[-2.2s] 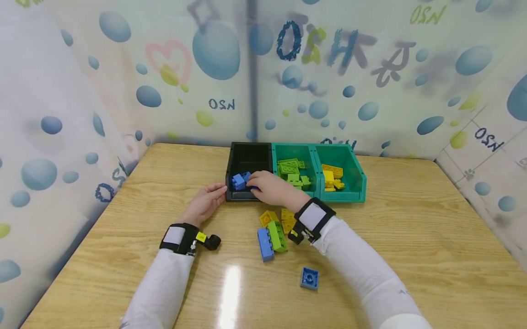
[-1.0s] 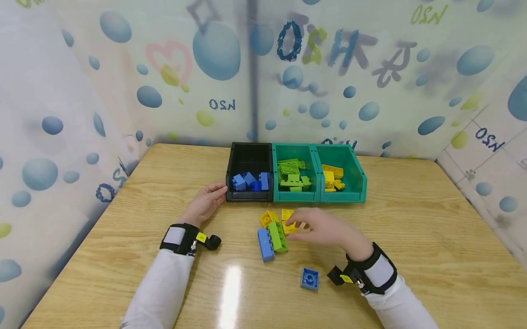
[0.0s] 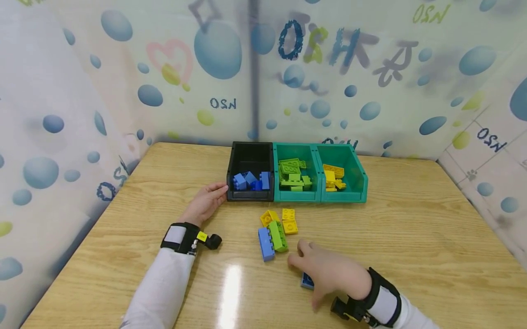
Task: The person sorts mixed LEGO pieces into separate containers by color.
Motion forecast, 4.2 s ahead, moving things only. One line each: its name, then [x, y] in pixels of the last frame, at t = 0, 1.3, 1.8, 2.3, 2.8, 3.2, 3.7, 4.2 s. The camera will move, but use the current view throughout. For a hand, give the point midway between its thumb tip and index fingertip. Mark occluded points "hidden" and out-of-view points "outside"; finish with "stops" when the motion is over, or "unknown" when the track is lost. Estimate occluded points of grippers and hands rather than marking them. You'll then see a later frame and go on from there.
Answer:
blue square brick: [307, 281] [306, 271] [297, 240] [272, 193] [263, 188] [260, 185] stops
right hand: [295, 290] [295, 281] [283, 246] [259, 198] [254, 189] [251, 186] stops

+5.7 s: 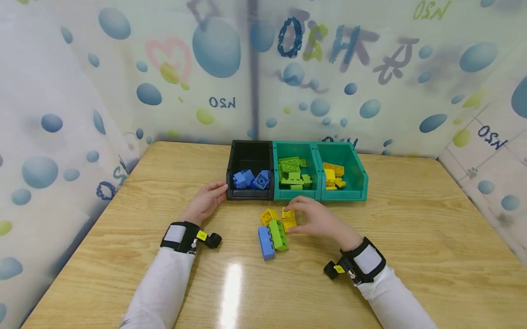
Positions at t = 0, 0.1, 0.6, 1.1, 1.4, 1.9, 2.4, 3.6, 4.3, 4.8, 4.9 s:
yellow square brick: [290, 225] [290, 225] [290, 225] [290, 226] [290, 226] [294, 221] [305, 209] [342, 176] stops
right hand: [281, 222] [282, 224] [281, 231] [280, 231] [280, 232] [283, 224] [294, 211] [335, 175] [332, 179] [333, 174] [332, 173]

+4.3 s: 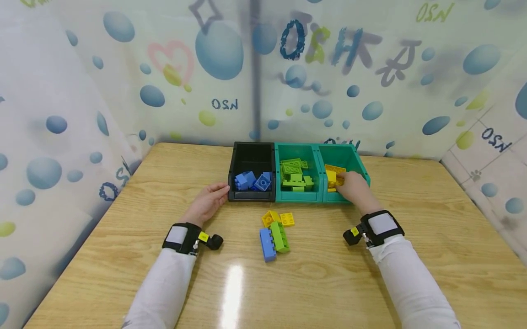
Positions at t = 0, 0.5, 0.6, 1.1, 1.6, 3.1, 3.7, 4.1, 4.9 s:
yellow square brick: [287, 219] [287, 219] [287, 219] [287, 219] [287, 219] [290, 220] [299, 212] [324, 191] [342, 183]
right hand: [334, 180] [335, 176] [334, 175] [313, 183] [288, 202] [281, 224] [290, 214] [316, 192] [338, 180]

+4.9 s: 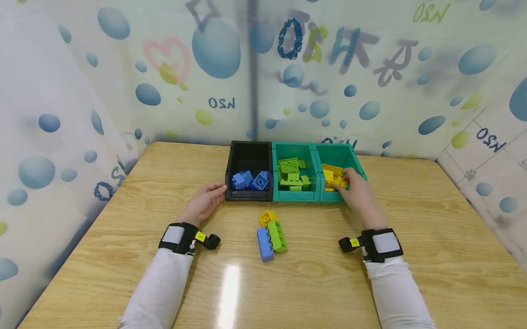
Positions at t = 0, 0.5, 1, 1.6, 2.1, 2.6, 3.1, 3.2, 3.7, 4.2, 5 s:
long lime green brick: [277, 237] [277, 237] [277, 237] [277, 237] [277, 237] [277, 237] [276, 239] [276, 238] [276, 239] [276, 238] [296, 208]
right hand: [335, 180] [334, 186] [334, 188] [326, 177] [280, 216] [266, 242] [265, 241] [265, 241] [266, 242] [266, 242] [288, 215]

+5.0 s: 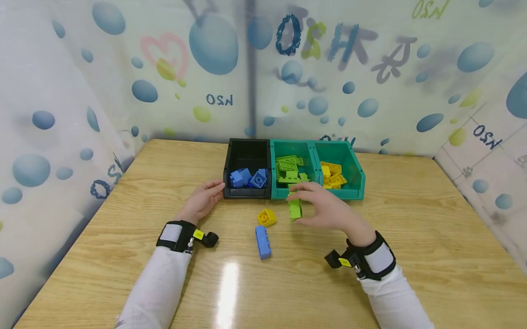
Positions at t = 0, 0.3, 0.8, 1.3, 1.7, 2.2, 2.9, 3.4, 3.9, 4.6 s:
long lime green brick: [295, 206] [296, 193] [302, 175] [299, 176] [299, 169] [297, 164] [301, 166] stops
right hand: [287, 212] [289, 200] [295, 178] [294, 179] [295, 176] [293, 172] [289, 184] [273, 208] [256, 241] [252, 250]

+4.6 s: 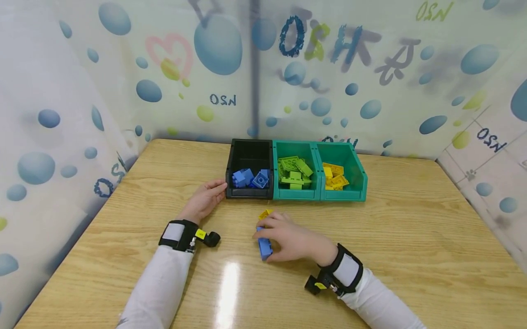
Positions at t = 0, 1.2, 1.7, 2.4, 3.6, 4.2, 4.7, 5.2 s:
long light blue brick: [264, 243] [262, 193] [252, 178] stops
right hand: [254, 250] [255, 200] [246, 181] [242, 179] [252, 201] [250, 220] [252, 225] [260, 225]

